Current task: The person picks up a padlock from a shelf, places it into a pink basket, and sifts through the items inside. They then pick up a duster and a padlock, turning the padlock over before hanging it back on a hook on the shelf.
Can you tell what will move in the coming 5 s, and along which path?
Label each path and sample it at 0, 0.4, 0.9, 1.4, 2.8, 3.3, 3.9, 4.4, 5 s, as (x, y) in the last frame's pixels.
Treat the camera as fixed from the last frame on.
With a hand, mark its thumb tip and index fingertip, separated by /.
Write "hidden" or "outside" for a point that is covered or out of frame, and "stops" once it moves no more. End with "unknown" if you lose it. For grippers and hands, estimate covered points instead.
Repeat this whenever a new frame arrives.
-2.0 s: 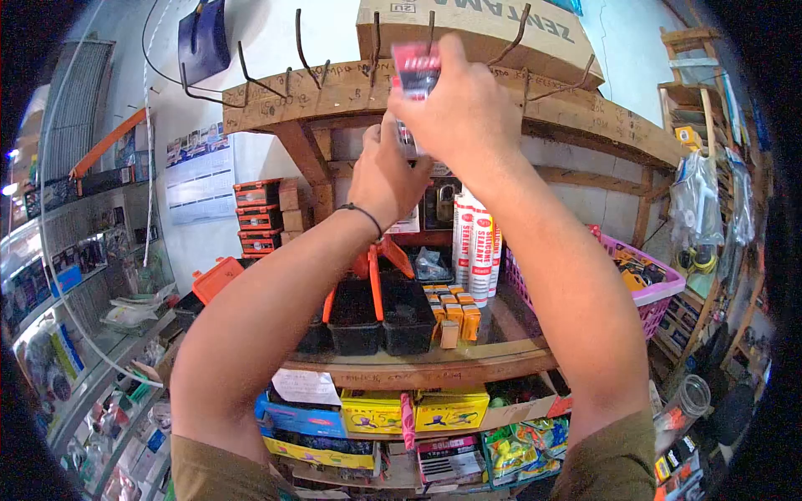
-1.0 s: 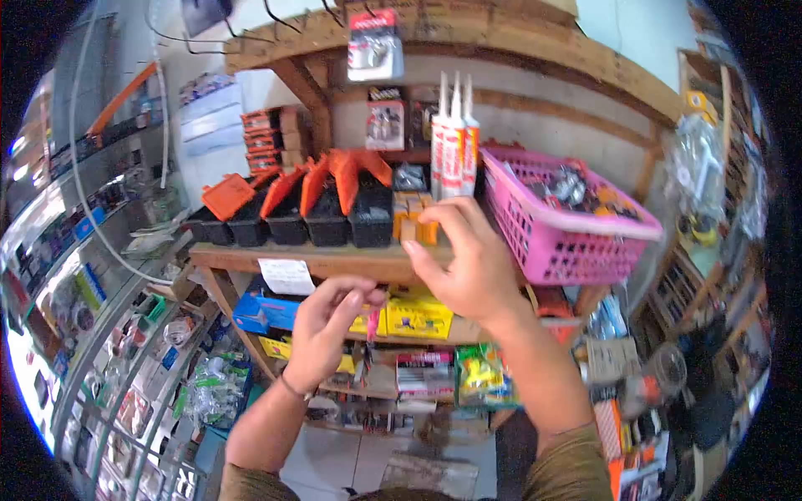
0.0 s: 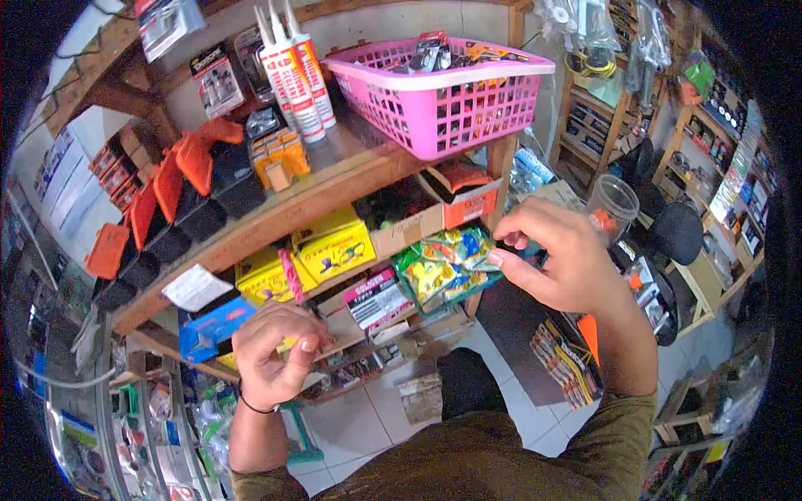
red-topped HONA padlock pack: hidden (409, 91) (409, 91) (397, 40) (393, 60) (407, 67) (390, 107) (405, 77) (442, 96)
red-topped HONA padlock pack: (431, 53) (431, 53) (431, 53) (431, 53) (443, 45) (448, 43) (433, 62) stops
red-topped HONA padlock pack: hidden (418, 13) (405, 44) (408, 38) (406, 51) (399, 51) (395, 89) (414, 65) (469, 79)
left hand: (315, 335)/(312, 338) (375, 81)/(368, 86) (397, 60)/(391, 64) (377, 37)/(379, 42) (375, 47)/(375, 48) (395, 52)/(394, 53) (373, 85)/(369, 91) (403, 51)/(403, 56) (464, 62)/(458, 71)
right hand: (502, 252)/(510, 238) (483, 32)/(491, 30) (425, 45)/(431, 44) (425, 74)/(433, 77) (457, 4)/(459, 10) (456, 2)/(459, 8) (439, 18)/(441, 23) (442, 16)/(445, 20) (438, 12)/(441, 18)

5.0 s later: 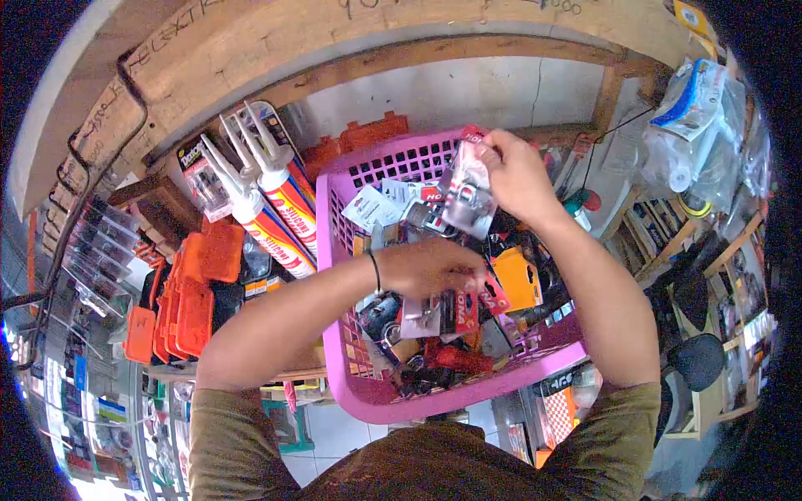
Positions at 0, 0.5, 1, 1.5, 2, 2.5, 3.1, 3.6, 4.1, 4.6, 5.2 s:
red-topped HONA padlock pack: (439, 313) (424, 323) stops
red-topped HONA padlock pack: (471, 190) (487, 243) stops
red-topped HONA padlock pack: (482, 298) (462, 287) stops
orange padlock pack: (371, 209) (383, 209) (385, 207) (414, 215) (412, 203) (369, 185) hidden hidden hidden hidden hidden
dark-carded brass padlock pack: hidden hidden hidden hidden hidden (392, 252) (393, 243) (396, 224) (375, 191) hidden hidden
left hand: (476, 292)/(469, 292) (350, 212)/(365, 187) (371, 203)/(364, 197) (412, 187)/(410, 182) (402, 235)/(398, 198) (392, 206)/(355, 155) (370, 241)/(392, 231) (380, 221)/(378, 217) (356, 191)/(347, 187) (377, 202)/(368, 196) (394, 240)/(397, 240)
right hand: (480, 147)/(486, 151) (499, 207)/(495, 200) (496, 212)/(498, 200) (497, 213)/(501, 200) (495, 211)/(498, 200) (493, 213)/(498, 200) (491, 218)/(496, 204) stops

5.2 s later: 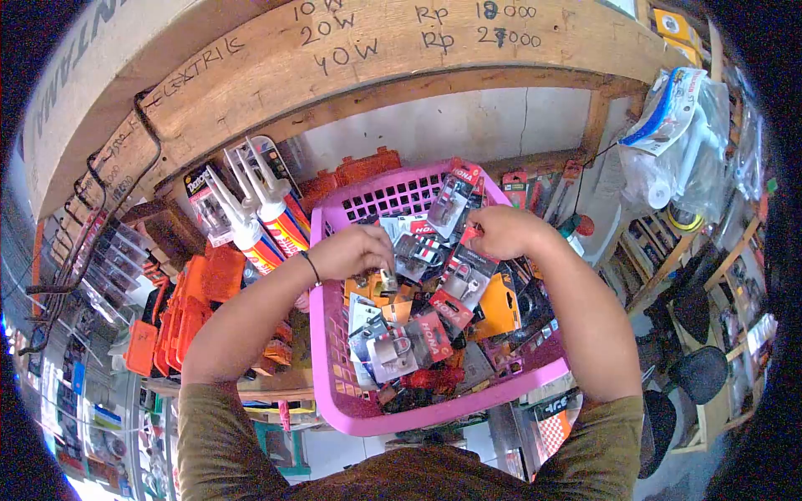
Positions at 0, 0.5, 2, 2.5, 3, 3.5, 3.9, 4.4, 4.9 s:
red-topped HONA padlock pack: (409, 347) (409, 347) (398, 346) (354, 300) (227, 420) outside outside outside (298, 489)
red-topped HONA padlock pack: (466, 273) (467, 272) (468, 251) (461, 277) (432, 319) hidden hidden hidden hidden
small dark padlock pack: (387, 276) (365, 234) (366, 238) (366, 238) (366, 238) hidden hidden hidden hidden
dark feather duster with pink handle: (284, 415) (284, 415) (284, 415) (284, 415) (284, 415) (284, 415) (261, 415) (326, 469) (335, 483)
left hand: (380, 270)/(383, 269) (355, 201)/(350, 206) (399, 324)/(392, 319) (330, 280)/(322, 276) (193, 392)/(207, 380) (271, 496)/(279, 498) outside (265, 498)/(281, 494) (280, 474)/(296, 476)
right hand: (471, 246)/(471, 237) (470, 246)/(474, 232) (471, 209)/(468, 209) (454, 244)/(455, 240) (457, 277)/(464, 262) (305, 457)/(312, 453) (287, 441)/(285, 436) outside outside

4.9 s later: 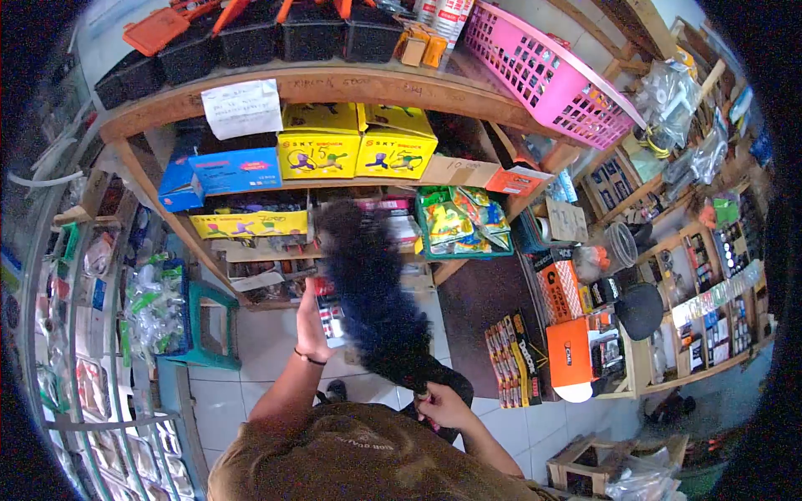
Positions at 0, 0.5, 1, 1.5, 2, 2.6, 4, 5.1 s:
red-topped HONA padlock pack: (331, 313) (369, 266) (384, 265) (352, 283) (339, 307) (356, 303) (322, 301) (235, 329)
dark feather duster with pink handle: (376, 307) (366, 343) (431, 330) (431, 323) (406, 342) (414, 336) (398, 324) (303, 360)
left hand: (307, 280)/(344, 274) (324, 265)/(362, 251) (351, 232)/(402, 229) (316, 260)/(355, 249) (306, 272)/(349, 261) (323, 268)/(366, 261) (283, 259)/(334, 237) (188, 335)/(231, 292)
right hand: (418, 406)/(419, 405) (421, 421)/(425, 418) (439, 424)/(443, 422) (433, 425)/(437, 420) (427, 430)/(429, 429) (428, 427)/(433, 422) (436, 416)/(438, 412) (406, 406)/(413, 398)

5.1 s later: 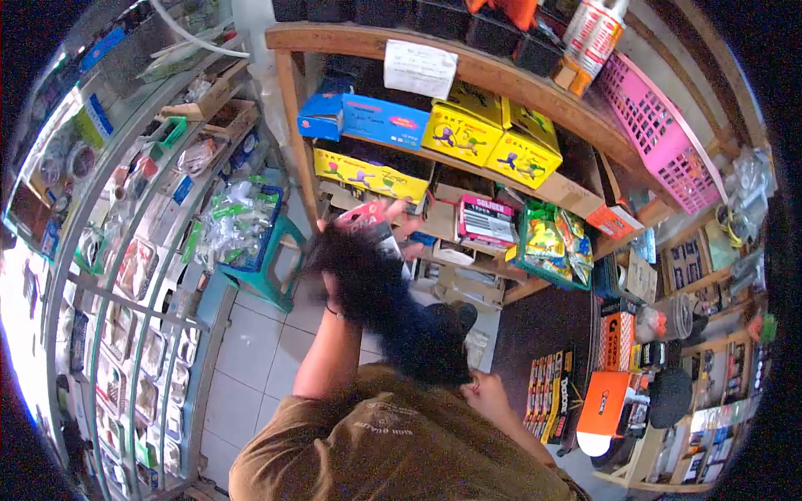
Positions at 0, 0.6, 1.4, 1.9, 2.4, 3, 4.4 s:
red-topped HONA padlock pack: (373, 232) (316, 251) (314, 271) (338, 268) (362, 264) (405, 249) (406, 239)
dark feather duster with pink handle: (386, 307) (364, 320) (370, 333) (391, 297) (450, 268) (416, 316) (430, 310)
left hand: (321, 220)/(385, 199) (262, 250)/(318, 214) (263, 256)/(314, 226) (256, 258)/(302, 227) (309, 243)/(356, 219) (351, 232)/(408, 217) (360, 229)/(417, 220)
right hand: (462, 384)/(471, 380) (452, 377)/(459, 368) (458, 380)/(467, 369) (453, 375)/(464, 365) (469, 378)/(476, 378) (476, 390)/(483, 380) (469, 398)/(476, 399)

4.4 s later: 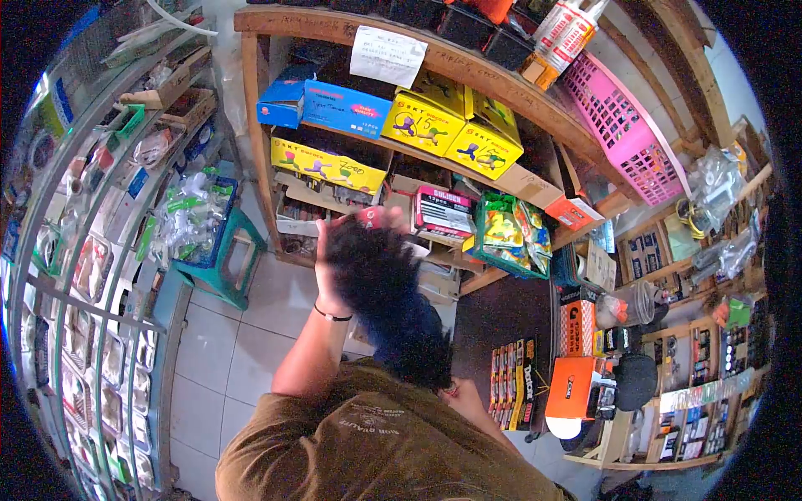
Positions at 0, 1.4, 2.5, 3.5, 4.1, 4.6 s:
red-topped HONA padlock pack: (370, 225) (355, 228) (349, 233) (351, 240) (361, 249) (370, 256)
dark feather duster with pink handle: (391, 301) (374, 317) (378, 314) (419, 274) (405, 307) (425, 298)
left hand: (321, 215)/(381, 205) (310, 215)/(368, 202) (310, 215)/(363, 202) (313, 206)/(363, 200) (330, 211)/(379, 206) (337, 221)/(387, 216)
right hand: (437, 388)/(444, 389) (431, 392)/(436, 387) (429, 395)/(439, 394) (437, 378)/(444, 372) (440, 398)/(444, 397) (436, 399)/(443, 403)

